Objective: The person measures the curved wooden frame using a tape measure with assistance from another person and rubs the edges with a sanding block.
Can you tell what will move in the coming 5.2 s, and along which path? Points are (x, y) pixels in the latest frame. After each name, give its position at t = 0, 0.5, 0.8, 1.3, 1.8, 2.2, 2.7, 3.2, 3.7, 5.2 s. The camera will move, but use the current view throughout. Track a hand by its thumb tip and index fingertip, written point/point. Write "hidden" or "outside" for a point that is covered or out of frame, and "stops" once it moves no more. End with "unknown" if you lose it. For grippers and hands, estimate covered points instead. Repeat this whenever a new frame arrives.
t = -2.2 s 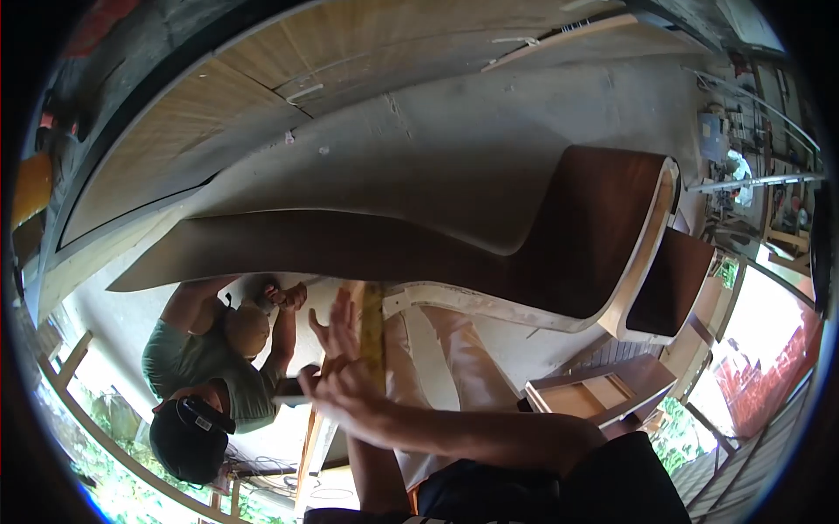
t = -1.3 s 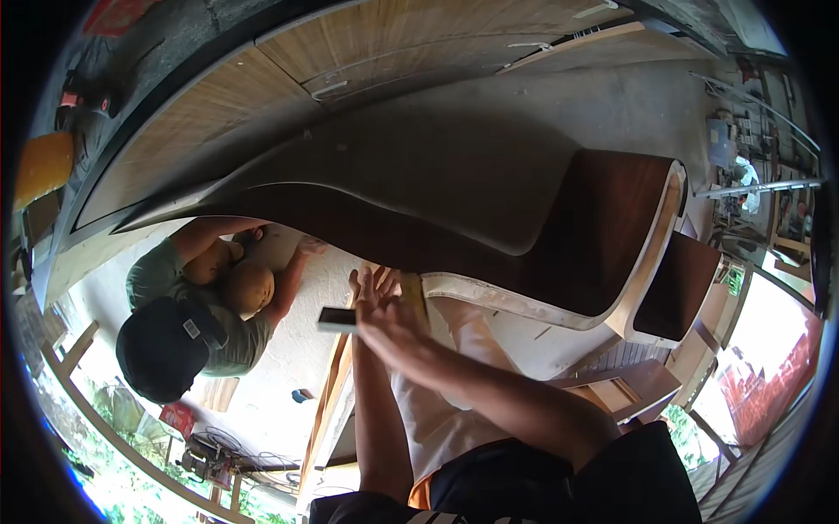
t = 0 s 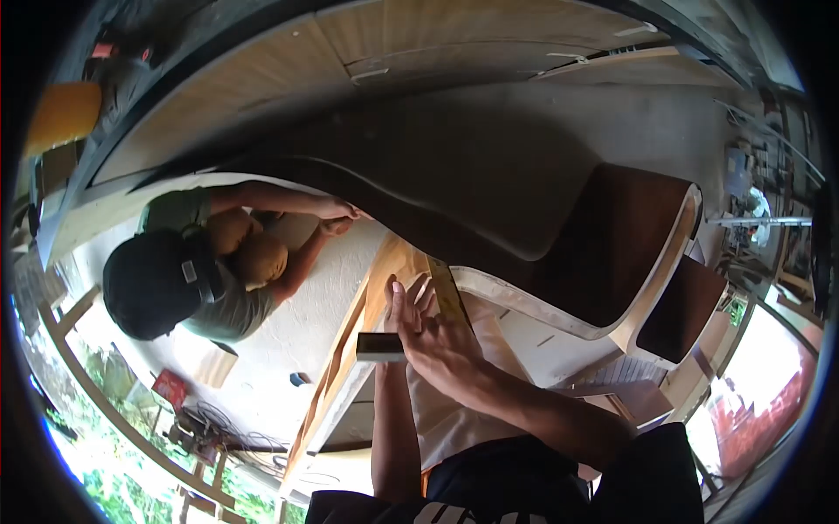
try square with dark metal handle and yellow blade: (381, 347) (407, 320) (424, 313) (410, 319) (421, 319) (426, 310) (439, 330) (432, 307) (432, 300) (461, 293)
left hand: (394, 287)/(397, 271) (418, 267)/(410, 260) (429, 264)/(426, 255) (423, 269)/(413, 256) (432, 261)/(418, 252) (418, 265)/(400, 256) (429, 262)/(414, 255) (441, 267)/(416, 253) (429, 273)/(433, 255) (432, 314)/(405, 295)
right hand: (424, 333)/(411, 288) (442, 315)/(429, 291) (458, 308)/(442, 282) (444, 317)/(445, 307) (454, 313)/(444, 283) (456, 306)/(445, 282) (466, 322)/(463, 314) (460, 304)/(452, 287) (464, 297)/(452, 286) (453, 300)/(462, 283)

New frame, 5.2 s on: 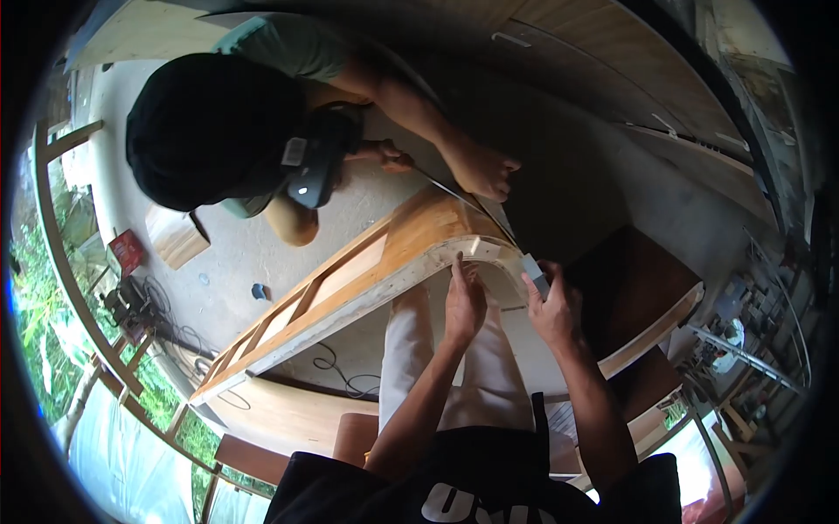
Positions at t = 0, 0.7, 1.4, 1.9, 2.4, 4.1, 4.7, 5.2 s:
try square with dark metal handle and yellow blade: (535, 274) (500, 290) (513, 299) (509, 281) (507, 264) (524, 322) (516, 292) (576, 415)
left hand: (473, 284)/(457, 253) (488, 258)/(472, 226) (510, 257)/(503, 219) (498, 252)/(495, 209) (507, 254)/(506, 208) (529, 284)/(542, 254) (494, 281)/(497, 253) (548, 342)/(555, 302)
right hand: (526, 277)/(539, 265) (513, 305)/(516, 281) (524, 296)/(529, 282) (523, 282)/(522, 267) (519, 264)/(517, 254) (530, 323)/(536, 312) (521, 294)/(528, 283) (575, 410)/(588, 396)

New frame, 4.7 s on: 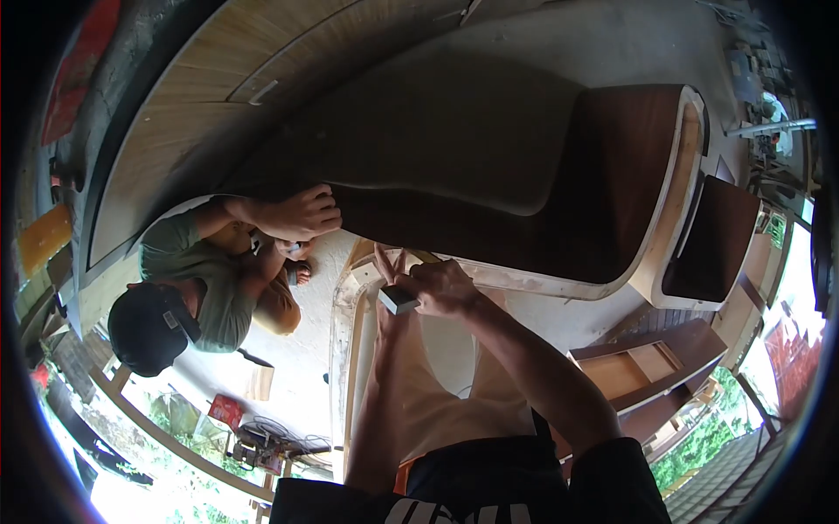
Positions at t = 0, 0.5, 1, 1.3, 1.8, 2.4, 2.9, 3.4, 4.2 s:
try square with dark metal handle and yellow blade: (397, 299) (470, 429) (470, 395) (414, 350) (412, 312) (374, 278) (427, 416) (405, 284) (435, 394)
left hand: (410, 286)/(396, 259) (450, 333)/(407, 299) (456, 319)/(419, 291) (416, 294)/(393, 260) (408, 284)/(356, 257) (402, 277)/(383, 245) (435, 297)/(395, 270) (412, 305)/(370, 280) (405, 277)/(370, 253)
right hand: (410, 295)/(402, 284) (475, 419)/(467, 404) (460, 397)/(449, 385) (424, 349)/(407, 335) (427, 312)/(410, 296) (391, 277)/(380, 266) (426, 415)/(411, 402) (396, 290)/(399, 282) (449, 388)/(445, 382)

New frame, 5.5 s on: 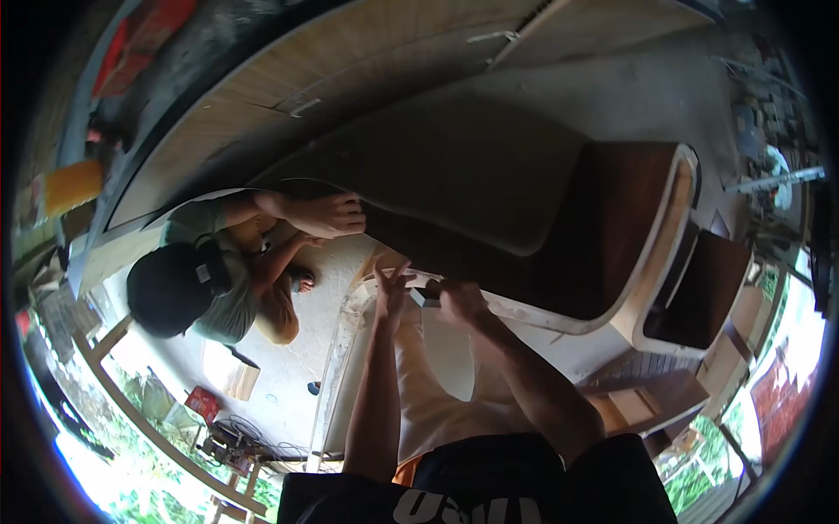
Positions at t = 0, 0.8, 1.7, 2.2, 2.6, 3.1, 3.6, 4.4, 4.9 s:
try square with dark metal handle and yellow blade: (426, 296) (433, 315) (470, 363) (473, 356) (448, 337) (453, 302) (415, 283) (440, 368) (454, 371)
left hand: (401, 275)/(380, 256) (434, 289)/(404, 265) (421, 278)/(391, 255) (414, 273)/(386, 254) (402, 261)/(388, 250) (395, 262)/(382, 244) (377, 275)/(370, 257) (419, 276)/(403, 256) (441, 281)/(421, 261)
right hand: (433, 305)/(424, 292) (430, 316)/(434, 313) (465, 368)/(465, 350) (473, 354)/(476, 346) (456, 336)/(458, 330) (446, 311)/(452, 303) (420, 290)/(421, 279) (458, 373)/(453, 356) (465, 370)/(466, 360)

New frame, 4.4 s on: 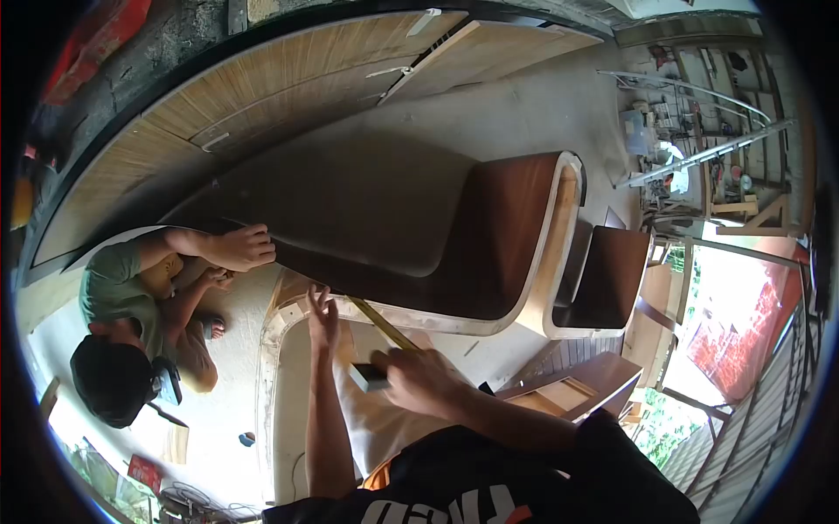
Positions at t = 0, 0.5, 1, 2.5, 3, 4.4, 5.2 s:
try square with dark metal handle and yellow blade: (370, 376) (383, 376) (362, 331) (358, 345) (439, 412) (318, 310) (303, 326)
left hand: (329, 302)/(312, 285) (351, 305)/(329, 289) (334, 317)/(320, 300) (322, 332)/(302, 313) (365, 322)/(339, 300) (314, 314)/(294, 300) (320, 333)/(309, 320)
right hand: (387, 378)/(379, 363) (393, 373)/(392, 363) (363, 340)/(369, 329) (364, 349)/(362, 336) (437, 424)/(429, 392) (331, 315)/(330, 299) (299, 338)/(304, 318)

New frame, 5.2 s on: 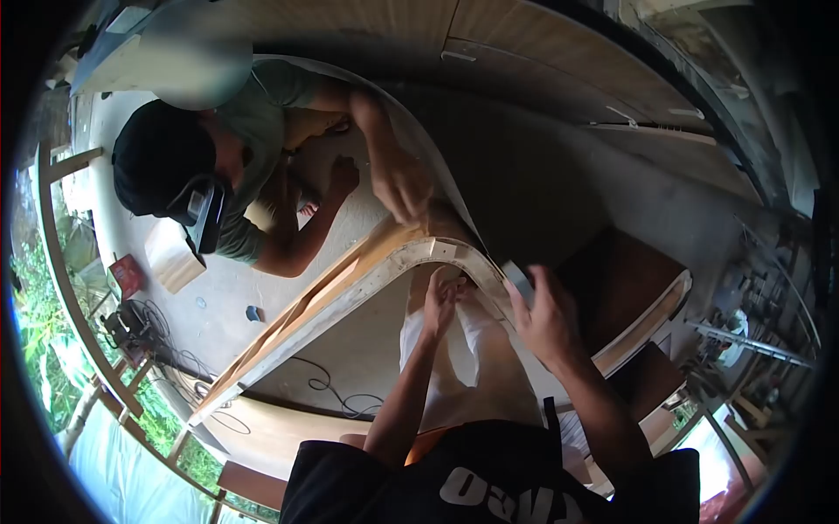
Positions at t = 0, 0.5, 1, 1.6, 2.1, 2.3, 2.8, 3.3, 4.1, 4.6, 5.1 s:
try square with dark metal handle and yellow blade: (518, 282) (490, 245) (492, 223) (471, 246) (547, 370) (541, 358) (506, 335) (500, 296) (462, 236) (445, 226) (448, 207)
left hand: (454, 283)/(448, 265) (487, 279)/(479, 264) (480, 284)/(470, 264) (464, 289)/(455, 271) (484, 288)/(477, 259) (487, 283)/(483, 253) (477, 263)/(471, 236) (459, 248)/(461, 224) (441, 242)/(410, 221) (436, 244)/(412, 222) (444, 240)/(413, 220)
right hand: (507, 290)/(522, 276) (485, 248)/(498, 249) (487, 226)/(498, 218) (474, 246)/(474, 228) (536, 368)/(548, 353) (530, 360)/(542, 345) (514, 336)/(520, 328) (502, 300)/(511, 296) (466, 243)/(467, 223) (449, 238)/(446, 208) (454, 217)/(451, 194)

